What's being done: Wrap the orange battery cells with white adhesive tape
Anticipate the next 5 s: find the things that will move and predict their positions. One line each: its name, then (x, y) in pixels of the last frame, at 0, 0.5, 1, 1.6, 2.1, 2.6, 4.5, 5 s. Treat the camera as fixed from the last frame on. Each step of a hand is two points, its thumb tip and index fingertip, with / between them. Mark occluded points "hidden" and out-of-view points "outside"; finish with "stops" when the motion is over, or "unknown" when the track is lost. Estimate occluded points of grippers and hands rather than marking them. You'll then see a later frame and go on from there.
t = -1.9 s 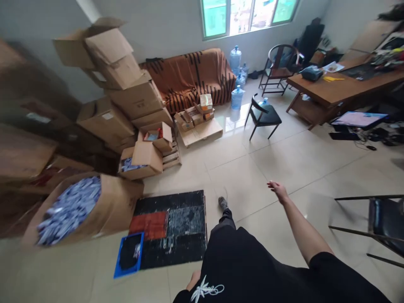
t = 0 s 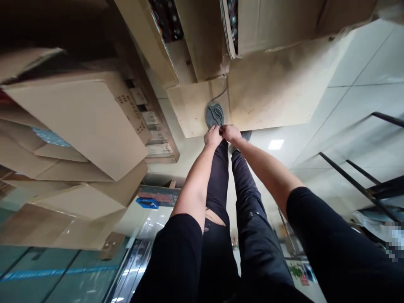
small cardboard box of batteries: (177, 29) (177, 29) (177, 29) (177, 29) (177, 29) (177, 29) outside (161, 23)
left hand: (222, 134)/(220, 130) (218, 131)/(219, 133) (207, 117)/(208, 126) (221, 132)/(221, 134) (222, 131)/(224, 131) (221, 132)/(226, 128) outside unknown
right hand: (220, 130)/(222, 132) (223, 128)/(224, 126) (222, 123)/(221, 127) (221, 127)/(222, 132) (223, 127)/(221, 126) (225, 128)/(223, 126) (211, 66)/(218, 70) (206, 92)/(214, 86)

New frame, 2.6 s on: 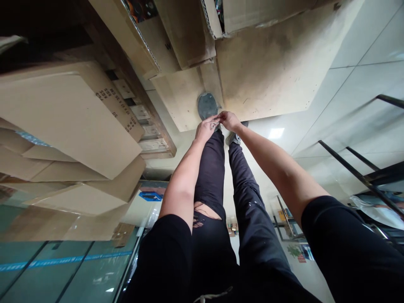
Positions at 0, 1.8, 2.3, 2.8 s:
small cardboard box of batteries: (157, 25) outside (134, 1) (191, 117)
right hand: (220, 120)/(217, 118) (197, 50)/(207, 56) (195, 82)/(204, 74) (207, 142)/(219, 133)

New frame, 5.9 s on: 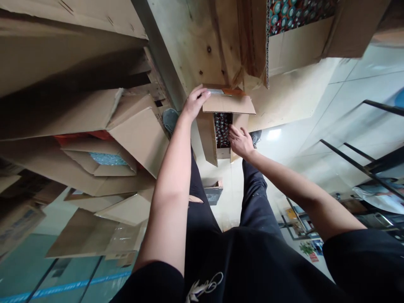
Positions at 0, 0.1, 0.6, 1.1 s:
left hand: (211, 94)/(210, 91) (211, 95)/(210, 93) (200, 98)/(202, 93) (203, 125)/(192, 108)

